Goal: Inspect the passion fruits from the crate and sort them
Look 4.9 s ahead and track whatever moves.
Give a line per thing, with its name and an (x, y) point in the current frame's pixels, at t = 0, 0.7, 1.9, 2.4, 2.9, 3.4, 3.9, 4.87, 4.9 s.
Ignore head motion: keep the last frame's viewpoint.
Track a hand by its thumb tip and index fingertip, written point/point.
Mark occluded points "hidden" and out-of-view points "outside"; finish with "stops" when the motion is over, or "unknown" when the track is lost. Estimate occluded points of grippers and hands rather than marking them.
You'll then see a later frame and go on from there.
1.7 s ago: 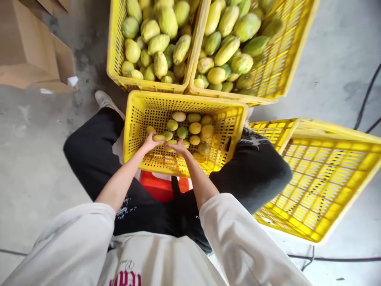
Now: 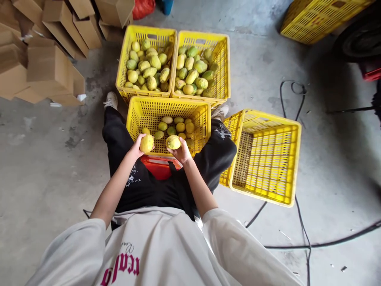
yellow passion fruit: (146, 143) (150, 141) (155, 145) (155, 145) (158, 146) (152, 144) stops
left hand: (145, 133)/(153, 135) (146, 133)/(153, 134) (155, 136)/(156, 138) (154, 135)/(157, 139) (155, 137)/(162, 140) (150, 134)/(152, 136) (156, 136)/(158, 140) (152, 137)/(155, 139) (151, 137)/(155, 139)
right hand: (177, 136)/(173, 137) (176, 133)/(169, 138) (169, 138)/(169, 138) (173, 134)/(172, 137) (174, 134)/(172, 138) (178, 132)/(173, 138) (180, 133)/(173, 139) (177, 135)/(171, 138) (177, 135)/(171, 138)

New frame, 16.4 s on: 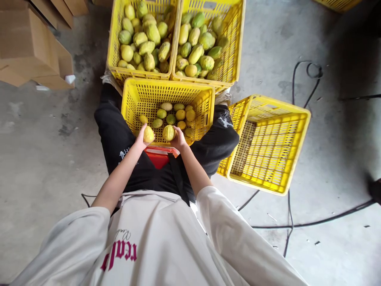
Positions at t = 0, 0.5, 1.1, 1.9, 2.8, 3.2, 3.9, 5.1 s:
left hand: (144, 124)/(150, 128) (143, 127)/(153, 127) (155, 129)/(156, 132) (150, 127)/(151, 127) (145, 124)/(152, 127) (145, 127)/(153, 128) (144, 128)/(151, 128) (153, 125)/(155, 131)

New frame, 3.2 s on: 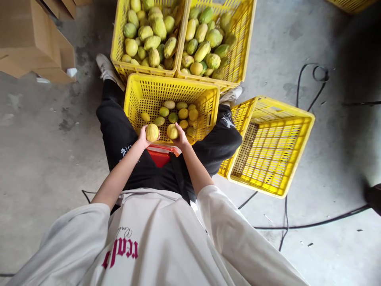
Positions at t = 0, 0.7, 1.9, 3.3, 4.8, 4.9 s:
left hand: (147, 125)/(156, 126) (147, 126)/(153, 126) (156, 123)/(157, 129) (148, 123)/(155, 124) stops

